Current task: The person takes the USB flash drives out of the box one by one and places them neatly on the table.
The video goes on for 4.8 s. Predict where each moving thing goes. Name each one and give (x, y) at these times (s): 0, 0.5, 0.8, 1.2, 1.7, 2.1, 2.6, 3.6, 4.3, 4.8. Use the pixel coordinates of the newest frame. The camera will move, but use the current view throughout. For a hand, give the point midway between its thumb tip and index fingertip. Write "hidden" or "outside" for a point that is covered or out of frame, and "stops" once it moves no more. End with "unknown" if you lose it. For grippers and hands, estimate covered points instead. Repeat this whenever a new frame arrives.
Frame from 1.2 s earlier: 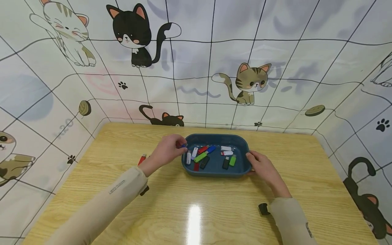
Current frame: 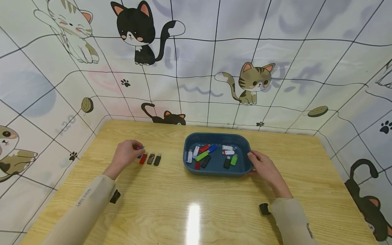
blue USB flash drive: (140, 150) (135, 159) (135, 160) (135, 159) stops
left hand: (145, 149) (140, 154) (140, 154) (140, 155) (140, 154) (139, 150) (159, 136) (212, 147) (216, 152) (213, 154)

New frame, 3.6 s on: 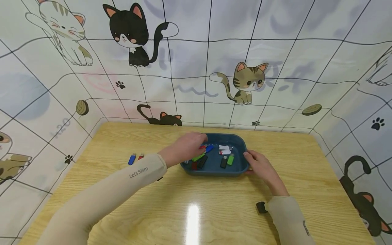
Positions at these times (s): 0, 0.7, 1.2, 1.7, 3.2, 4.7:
light green USB flash drive: (198, 157) hidden hidden hidden hidden (199, 147)

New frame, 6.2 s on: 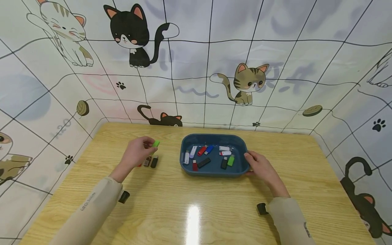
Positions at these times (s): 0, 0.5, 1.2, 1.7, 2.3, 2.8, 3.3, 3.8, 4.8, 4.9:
light green USB flash drive: (156, 144) (143, 146) (130, 151) (126, 157) stops
left hand: (158, 147) (145, 148) (131, 153) (128, 156) (128, 158) (129, 158) (128, 158) (135, 142) (205, 137) (210, 140)

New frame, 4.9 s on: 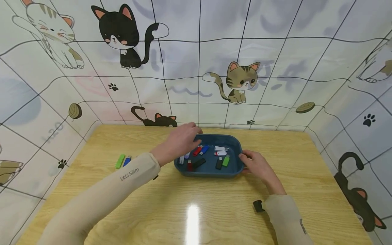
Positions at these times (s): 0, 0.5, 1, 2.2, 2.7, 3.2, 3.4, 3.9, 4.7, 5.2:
black USB flash drive: (198, 163) hidden hidden hidden hidden hidden hidden hidden (209, 149) (202, 149)
left hand: (204, 139) (213, 150) (210, 156) (208, 159) (209, 159) (209, 158) (210, 157) (214, 154) (213, 152) (207, 150)

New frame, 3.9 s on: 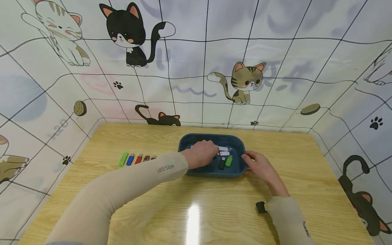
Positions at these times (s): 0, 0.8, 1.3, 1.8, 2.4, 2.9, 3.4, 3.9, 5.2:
black USB flash drive: hidden (212, 149) (206, 148) (199, 146) (175, 145) (155, 145) (141, 147) (127, 149) (116, 158)
left hand: (217, 154) (216, 152) (210, 150) (202, 149) (179, 146) (158, 147) (144, 148) (130, 150) (119, 157)

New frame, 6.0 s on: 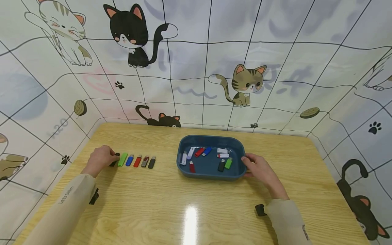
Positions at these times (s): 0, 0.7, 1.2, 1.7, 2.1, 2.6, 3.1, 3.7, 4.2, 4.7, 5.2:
left hand: (117, 158) (123, 146) (156, 135) (187, 142) (198, 153) (200, 161) (199, 163) (202, 163) (203, 162) (200, 159) (197, 155)

